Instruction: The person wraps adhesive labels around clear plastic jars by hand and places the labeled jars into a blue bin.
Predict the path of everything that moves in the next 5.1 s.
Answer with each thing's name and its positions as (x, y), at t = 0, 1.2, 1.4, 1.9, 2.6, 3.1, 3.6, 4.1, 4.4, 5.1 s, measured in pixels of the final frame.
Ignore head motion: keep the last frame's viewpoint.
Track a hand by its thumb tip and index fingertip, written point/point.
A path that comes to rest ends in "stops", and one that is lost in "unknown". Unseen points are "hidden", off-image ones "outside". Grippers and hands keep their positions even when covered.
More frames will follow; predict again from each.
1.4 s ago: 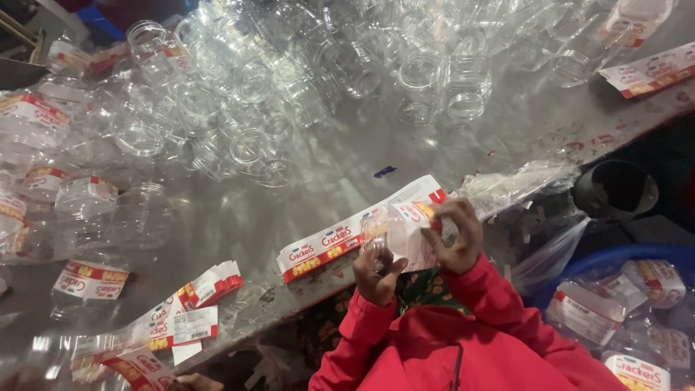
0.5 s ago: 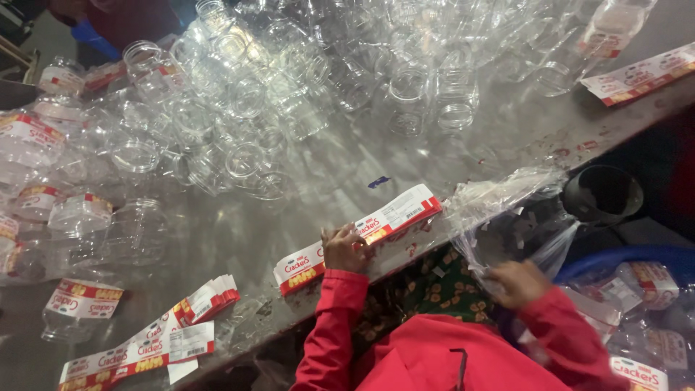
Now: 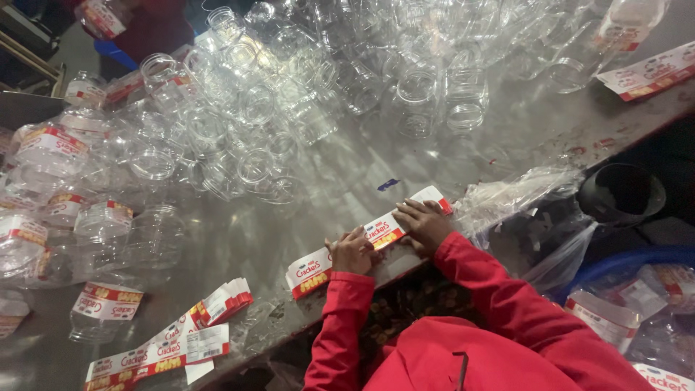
clear plastic jar with Crackers label: hidden (551, 320) (551, 320) (551, 320) (554, 345) outside stops
clear plastic jar with Crackers label: (601, 319) (601, 319) (601, 319) (601, 319) (601, 319) (584, 331) (602, 271) (565, 266) (601, 282) (668, 311)
red and white Crackers label: (375, 236) (345, 284) (355, 277) (426, 308) (443, 297) (445, 297) (433, 297) (429, 303) (420, 298) (431, 299)
left hand: (372, 251)/(369, 249) (387, 285)/(381, 280) (412, 296)/(404, 287) (413, 295)/(418, 289) (416, 289)/(419, 274) (414, 288)/(416, 273) (409, 287)/(411, 273) (403, 288)/(403, 274) stops
right hand: (404, 241)/(395, 212) (418, 279)/(406, 265) (413, 283)/(408, 269) (423, 293)/(418, 276) (521, 342)/(537, 292) (562, 339)/(585, 297) (693, 337)/outside (559, 287)/(565, 246) (612, 311)/(610, 258) (692, 349)/outside

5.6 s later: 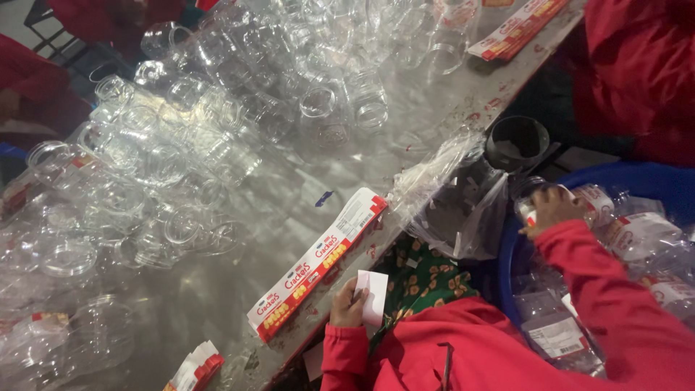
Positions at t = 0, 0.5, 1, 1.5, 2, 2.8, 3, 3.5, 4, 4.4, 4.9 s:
clear plastic jar with Crackers label: (541, 209) (568, 205) (626, 239) hidden hidden hidden hidden hidden hidden hidden hidden
red and white Crackers label: (371, 296) (369, 296) (378, 294) (354, 292) (351, 304) (303, 299) (301, 291) (351, 333) (354, 323) (360, 314) (364, 314)
left hand: (366, 291)/(365, 279) (364, 291)/(363, 278) (372, 287)/(372, 274) (218, 289)/(217, 275) (331, 299)/(336, 292) (258, 264)/(260, 255) (297, 288)/(296, 278) (352, 334)/(344, 324) (354, 327)/(339, 309) (364, 315)/(358, 304) (360, 306)/(359, 302)
right hand: (524, 236)/(535, 194) (569, 217)/(596, 177) (591, 267)/(607, 228) (407, 285)/(409, 250) (364, 178)/(382, 128) (348, 291)/(331, 254) (339, 317)/(323, 281) (373, 315)/(366, 311) (373, 306)/(356, 300) (359, 300)/(353, 290) (369, 292)/(356, 277)

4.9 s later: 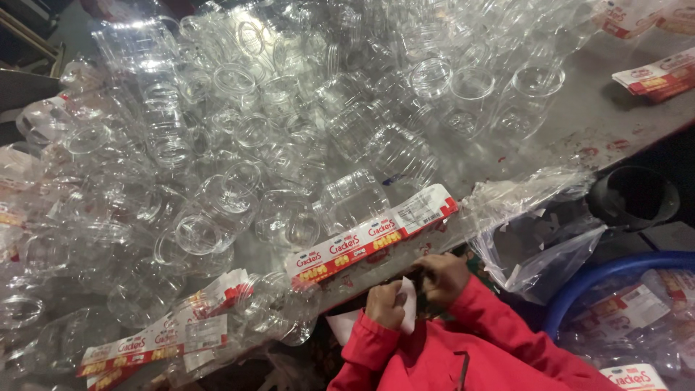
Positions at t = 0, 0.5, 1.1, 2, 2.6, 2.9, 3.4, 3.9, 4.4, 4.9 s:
red and white Crackers label: (405, 305) (415, 314) (422, 304) (412, 280) (428, 289) (461, 280) (388, 255) (386, 237) (379, 216) (410, 216)
clear plastic jar: (354, 202) (354, 202) (354, 202) (354, 202) (354, 202) (353, 197) (380, 237) (383, 237) (388, 240) (409, 231)
left hand: (401, 295)/(401, 291) (412, 301)/(418, 292) (418, 290)/(419, 290) (402, 271)/(408, 259) (405, 234)/(405, 216) (374, 212)/(361, 167) (381, 254)/(369, 240) (356, 233)/(358, 235) (362, 235)/(368, 222) (396, 258)/(378, 257)
right hand: (419, 287)/(411, 267) (427, 294)/(418, 276) (434, 289)/(432, 284) (507, 235)/(506, 232) (438, 281)/(430, 274) (470, 265)/(457, 265) (403, 244)/(400, 234) (421, 228)/(407, 207) (409, 238)/(407, 218) (414, 257)/(447, 208)

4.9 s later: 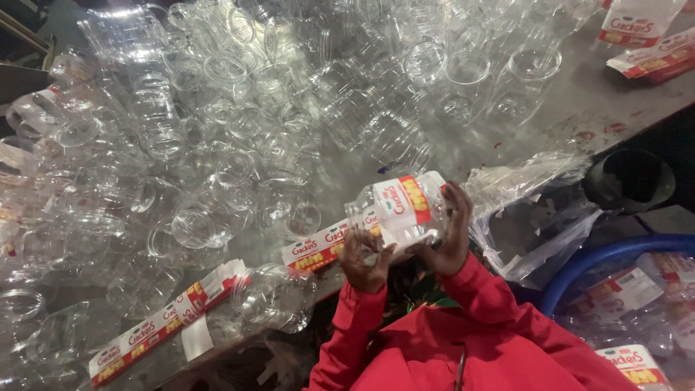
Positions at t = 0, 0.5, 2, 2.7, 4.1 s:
red and white Crackers label: (404, 202) (418, 218) hidden hidden hidden
clear plastic jar: (400, 215) (403, 231) (618, 346) (618, 346) hidden
red and white Crackers label: hidden hidden (373, 220) (372, 221) (395, 186)
left hand: (391, 245)/(373, 243) (401, 258)/(386, 255) (357, 239)/(361, 237) (360, 239)/(357, 233) (349, 235)/(349, 229)
right hand: (409, 243)/(441, 193) (423, 228)/(436, 208) (406, 236)/(399, 209) (396, 223)/(393, 211) (439, 163)/(438, 164)

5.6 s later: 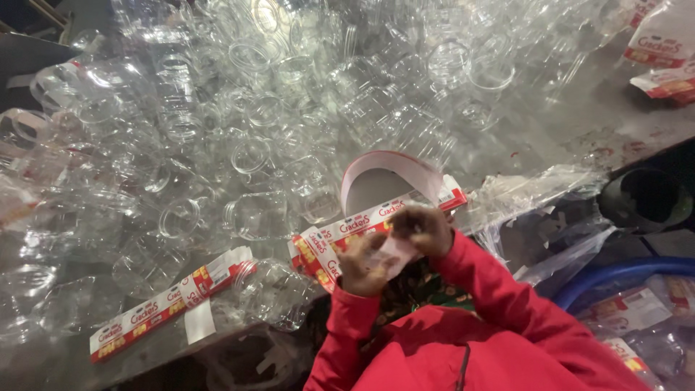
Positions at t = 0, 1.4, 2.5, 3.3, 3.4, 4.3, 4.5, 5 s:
red and white Crackers label: (380, 256) (429, 298) (418, 299) (409, 296) (340, 334) (442, 268) (453, 255) (439, 234)
clear plastic jar: (316, 199) (316, 199) (316, 199) (316, 199) (316, 199) (316, 199) (311, 192) (381, 227)
left hand: (391, 251)/(381, 233) (418, 289)/(421, 279) (415, 295)/(415, 284) (411, 291)/(413, 287) (419, 289)/(415, 290) (381, 226)/(376, 220) (328, 176)/(296, 149) (408, 257)/(391, 241)
right hand: (404, 235)/(389, 221) (432, 281)/(429, 261) (428, 297)/(425, 282) (421, 286)/(418, 272) (420, 292)/(414, 272) (450, 274)/(441, 266) (459, 264)/(455, 251) (453, 234)/(442, 221)

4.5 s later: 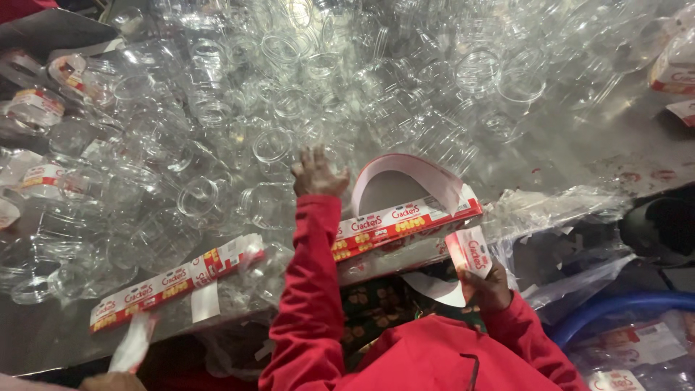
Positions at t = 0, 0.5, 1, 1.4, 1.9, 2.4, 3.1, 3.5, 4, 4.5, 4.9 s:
red and white Crackers label: (465, 264) (453, 239) (403, 236) (405, 231) (418, 207) (409, 203) (396, 257) (48, 183) stops
clear plastic jar: (329, 187) (399, 227) (401, 231) (404, 232) (415, 215) (408, 216) (390, 257) (48, 186) stops
curled Crackers label strip: (405, 163) (405, 163) (405, 163) (405, 163) (405, 163) (405, 163) (405, 163) (405, 163) (428, 190) (401, 263) (419, 272)
left hand: (346, 174)/(318, 144) (419, 261)/(403, 242) (373, 228)/(373, 236) (376, 226)/(378, 229) (395, 237)/(386, 234) (397, 241)/(382, 238) (371, 263)/(363, 256) (339, 224)/(327, 205) (368, 240)/(373, 234) (405, 260)/(399, 258) (420, 272)/(416, 264)
right hand: (468, 275)/(466, 262) (466, 244)/(455, 230) (428, 234)/(425, 208) (434, 232)/(427, 211) (426, 246)/(429, 206) (415, 268)/(417, 262) (424, 230)/(425, 219) (414, 237)/(413, 223) (412, 228)/(406, 211) (419, 247)/(416, 246) (447, 256)/(437, 241)

